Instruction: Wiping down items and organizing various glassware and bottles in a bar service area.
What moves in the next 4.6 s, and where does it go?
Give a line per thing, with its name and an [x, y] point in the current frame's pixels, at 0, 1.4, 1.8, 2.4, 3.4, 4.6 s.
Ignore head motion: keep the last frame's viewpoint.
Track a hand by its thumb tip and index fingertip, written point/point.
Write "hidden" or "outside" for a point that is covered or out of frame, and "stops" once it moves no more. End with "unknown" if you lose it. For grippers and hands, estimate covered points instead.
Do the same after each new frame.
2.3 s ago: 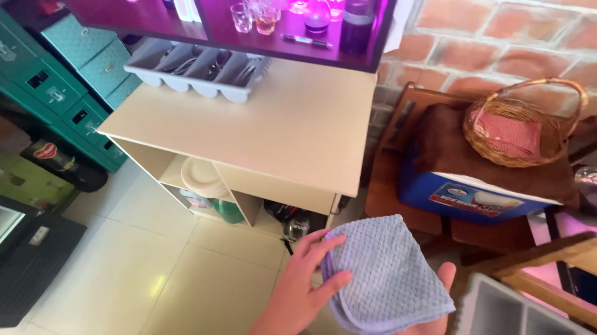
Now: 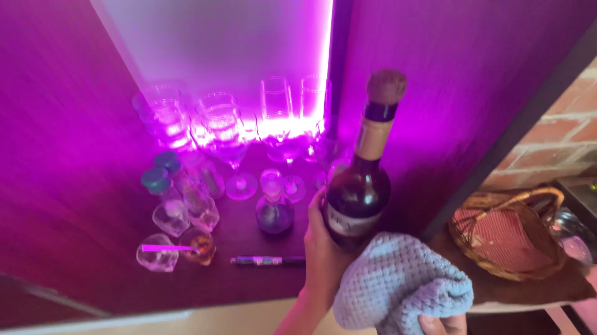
light blue cleaning cloth: hidden hidden outside outside outside [305, 327]
dark wine bottle with cork: [361, 186] [340, 282] outside outside outside outside
left hand: [381, 230]/[324, 184] outside/[335, 276] outside outside outside outside

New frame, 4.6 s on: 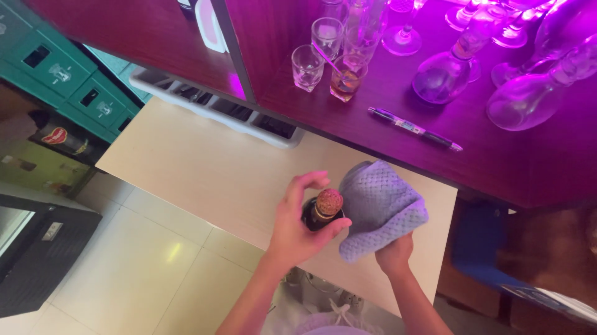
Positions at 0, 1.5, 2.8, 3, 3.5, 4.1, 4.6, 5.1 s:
light blue cleaning cloth: [381, 209] [378, 219] [371, 278] [362, 267] [376, 270] [377, 273] [371, 260] [357, 274]
dark wine bottle with cork: [321, 210] [322, 223] stops
left hand: [351, 224]/[328, 178] [325, 247]/[305, 186] [327, 258]/[320, 240] [302, 239]/[288, 225] [413, 292]/[384, 251] [287, 255]/[334, 252] [303, 276]/[313, 264] [296, 268]/[288, 257]
right hand: [374, 225]/[393, 207] [415, 212]/[384, 187] [438, 287]/[424, 267] [424, 270]/[433, 256] outside/[394, 275] [469, 247]/[419, 223] [431, 255]/[456, 201] [416, 272]/[412, 261]

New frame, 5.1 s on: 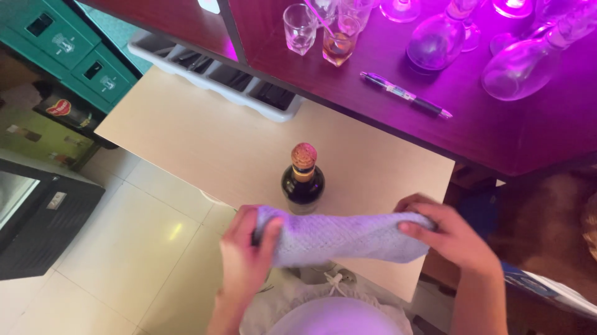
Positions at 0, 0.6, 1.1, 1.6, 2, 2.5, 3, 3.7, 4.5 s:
light blue cleaning cloth: [340, 237] [394, 171] [329, 158] [344, 190] [351, 159] [345, 180] [338, 196] [335, 187] [352, 171]
dark wine bottle with cork: [303, 181] [303, 181] [313, 175] [301, 169] [308, 172] [324, 178] [300, 176] [304, 175] [312, 175]
left hand: [280, 227]/[273, 217] [287, 195]/[275, 169] [335, 160]/[315, 138] [335, 151]/[318, 137] [340, 182]/[311, 118] [317, 204]/[306, 167] [318, 172]/[304, 159] [323, 163]/[306, 156] [329, 184]/[308, 159]
right hand: [400, 239]/[397, 229] [383, 189]/[405, 160] [316, 185]/[327, 160] [337, 202]/[341, 181] [372, 172]/[360, 154] [325, 199]/[331, 173] [339, 202]/[337, 190] [306, 212]/[312, 187] [348, 197]/[343, 183]

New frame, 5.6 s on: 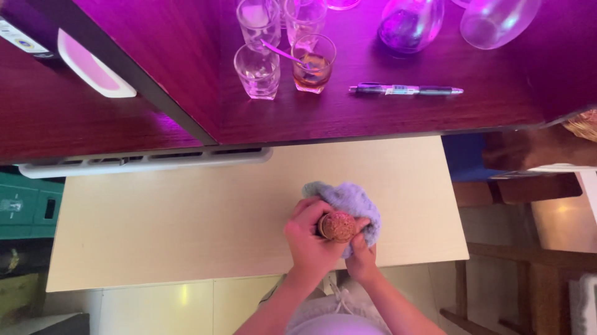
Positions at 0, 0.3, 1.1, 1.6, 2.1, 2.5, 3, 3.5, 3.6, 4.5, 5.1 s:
light blue cleaning cloth: [353, 207] [345, 201] [332, 195] [382, 188] [329, 175] [351, 187] [350, 188] [347, 179] [336, 188] [321, 196] [352, 198]
dark wine bottle with cork: [333, 227] [333, 226] [322, 216] [326, 210] [336, 192] [325, 198] [324, 202] [320, 204] [320, 204] [298, 198] [247, 200]
left hand: [359, 221]/[333, 214] [350, 230]/[342, 216] [338, 222]/[310, 196] [346, 219]/[297, 172] [339, 234]/[337, 184] [338, 238]/[299, 143] [338, 231]/[316, 161] [358, 236]/[310, 184] [372, 227]/[315, 185] [326, 192]/[312, 191] [266, 222]/[201, 201]
right hand: [361, 235]/[346, 210] [349, 219]/[342, 212] [308, 240]/[321, 187] [431, 185]/[387, 165] [306, 218]/[316, 176] [329, 219]/[333, 198] [349, 199]/[342, 184] [350, 194]/[339, 186] [344, 192]/[328, 184] [324, 196]/[315, 193] [373, 192]/[362, 186]

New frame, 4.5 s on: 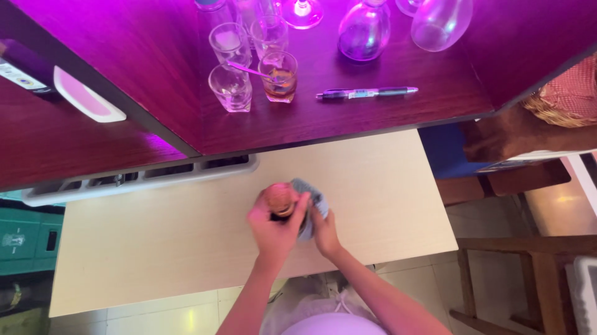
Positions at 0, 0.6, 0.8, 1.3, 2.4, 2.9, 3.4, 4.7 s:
light blue cleaning cloth: [311, 205] [337, 204] [378, 194] [421, 154] [367, 277] outside outside hidden
dark wine bottle with cork: [283, 207] [234, 212] stops
black pen with patterned barrel: [367, 93] [367, 93] [367, 93] [367, 93] [335, 332] outside hidden hidden
left hand: [308, 199]/[295, 199] [249, 230]/[189, 214] [319, 262]/[294, 242] [341, 121]/[340, 81] outside outside unknown
right hand: [314, 204]/[306, 202] [356, 196]/[346, 191] [396, 189]/[393, 177] [406, 156]/[425, 102] [361, 284]/[329, 270] outside outside unknown

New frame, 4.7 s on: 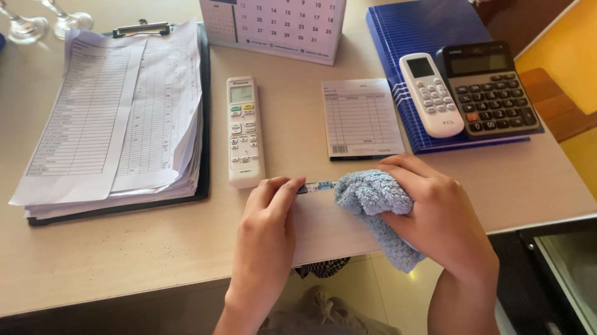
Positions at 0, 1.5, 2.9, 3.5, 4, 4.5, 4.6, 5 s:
light blue cleaning cloth: [378, 207] outside hidden hidden hidden hidden hidden hidden
black pen with patterned barrel: [320, 186] [339, 171] hidden hidden hidden hidden hidden hidden
left hand: [287, 201]/[299, 176] outside unknown
right hand: [379, 210]/[371, 175] outside unknown

